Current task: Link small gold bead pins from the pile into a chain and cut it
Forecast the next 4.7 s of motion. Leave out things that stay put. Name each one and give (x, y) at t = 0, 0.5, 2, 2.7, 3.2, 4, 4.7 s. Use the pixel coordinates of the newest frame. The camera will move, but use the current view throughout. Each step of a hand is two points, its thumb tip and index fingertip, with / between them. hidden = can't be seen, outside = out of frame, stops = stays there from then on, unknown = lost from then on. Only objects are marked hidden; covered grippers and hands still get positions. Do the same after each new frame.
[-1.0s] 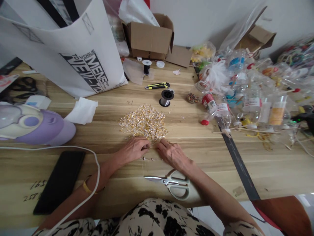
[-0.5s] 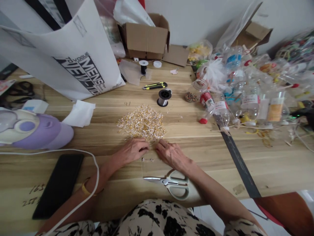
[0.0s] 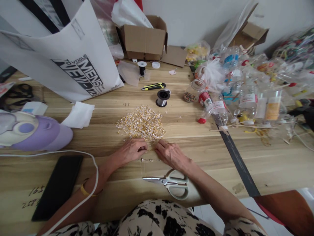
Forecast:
short gold bead pin chain: hidden (157, 144) hidden (156, 144) (157, 144) (160, 146) (165, 151)
left hand: (145, 150)/(145, 153) (144, 150)/(145, 152) (149, 148)/(151, 141) (157, 146)/(156, 139) (156, 145)/(158, 140) (156, 147)/(155, 148) (162, 154)/(160, 157)
right hand: (158, 149)/(157, 150) (157, 149)/(157, 150) (161, 145)/(159, 146) (158, 146)/(156, 146) (159, 145)/(157, 147) (163, 145)/(164, 147) (170, 150)/(172, 154)

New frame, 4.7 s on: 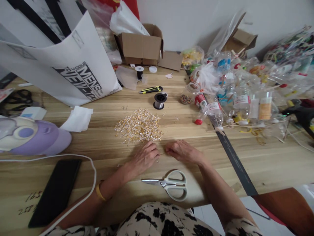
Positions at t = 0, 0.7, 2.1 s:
left hand: (160, 155)/(158, 158) (151, 146)/(151, 149) (143, 139)/(145, 141)
right hand: (168, 151)/(170, 155) (172, 151)/(170, 151) (168, 126)/(167, 126)

